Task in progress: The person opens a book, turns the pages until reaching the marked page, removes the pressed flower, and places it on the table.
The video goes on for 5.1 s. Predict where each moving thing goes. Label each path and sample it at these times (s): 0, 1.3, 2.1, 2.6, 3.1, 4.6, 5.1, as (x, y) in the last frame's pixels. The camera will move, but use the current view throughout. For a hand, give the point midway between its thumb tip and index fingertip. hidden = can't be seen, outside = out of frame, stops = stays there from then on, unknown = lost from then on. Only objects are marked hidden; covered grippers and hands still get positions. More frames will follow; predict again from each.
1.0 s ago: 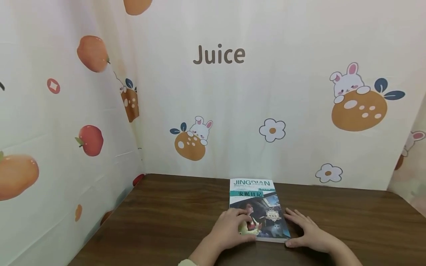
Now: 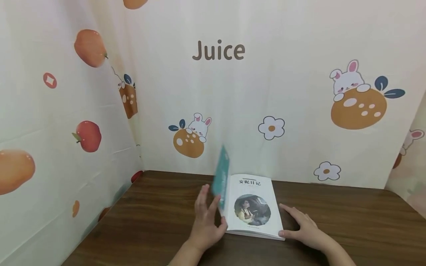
paperback book with teal illustrated cover: (249, 205) (236, 204) (234, 204) stops
left hand: (222, 209) (251, 226) (236, 205) (226, 201) (224, 202) (251, 228) (248, 226)

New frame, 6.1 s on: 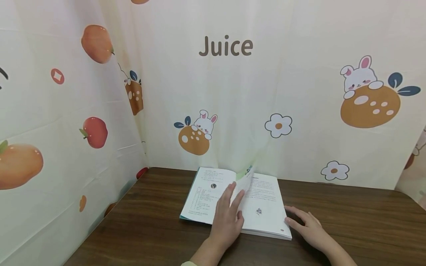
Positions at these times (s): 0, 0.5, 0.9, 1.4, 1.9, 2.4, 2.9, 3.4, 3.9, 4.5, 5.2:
left hand: (242, 203) (226, 198) (237, 202) (257, 226) (259, 228) (255, 223) (243, 206) (231, 200) (251, 221) (259, 231) (257, 228)

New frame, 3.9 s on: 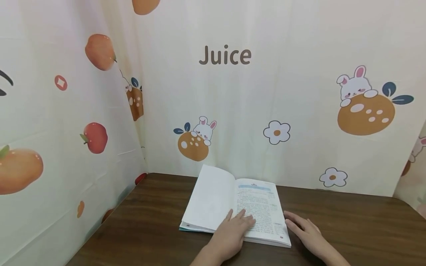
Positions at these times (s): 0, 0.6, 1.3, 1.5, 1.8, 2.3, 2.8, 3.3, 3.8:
left hand: (250, 227) (257, 237) (256, 234) (255, 235) (253, 223) (241, 213) (242, 216) (242, 223) (246, 228)
right hand: (286, 218) (284, 227) (286, 220) (290, 216) (290, 216) (290, 216) (289, 216) (288, 217) (287, 219)

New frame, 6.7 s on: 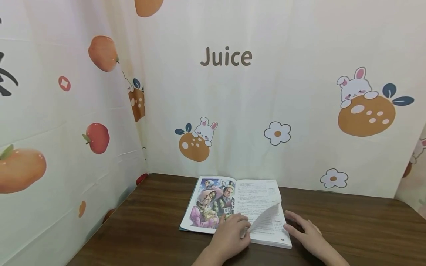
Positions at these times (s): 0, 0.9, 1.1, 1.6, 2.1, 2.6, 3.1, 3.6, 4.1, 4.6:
left hand: (251, 233) (242, 215) (240, 214) (247, 228) (254, 233) (257, 237) (257, 235) (253, 236) (253, 233) (253, 229)

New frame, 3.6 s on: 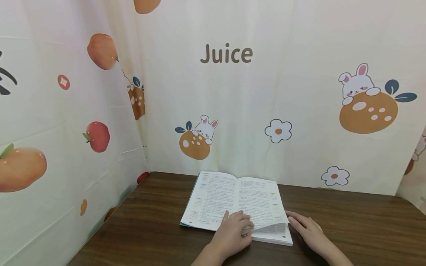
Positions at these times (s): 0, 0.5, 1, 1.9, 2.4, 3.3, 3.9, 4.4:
left hand: (253, 234) (253, 231) (254, 227) (236, 204) (231, 205) (260, 235) (260, 235) (258, 232)
right hand: (289, 216) (287, 220) (286, 222) (286, 222) (286, 222) (287, 225) (285, 223) (286, 220)

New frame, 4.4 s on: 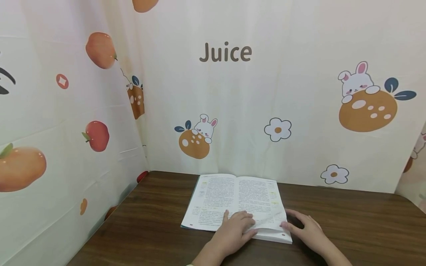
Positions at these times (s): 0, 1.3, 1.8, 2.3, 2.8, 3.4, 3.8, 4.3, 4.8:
left hand: (257, 230) (238, 206) (243, 216) (245, 221) (251, 225) (256, 230) (256, 229) (256, 228) (251, 228)

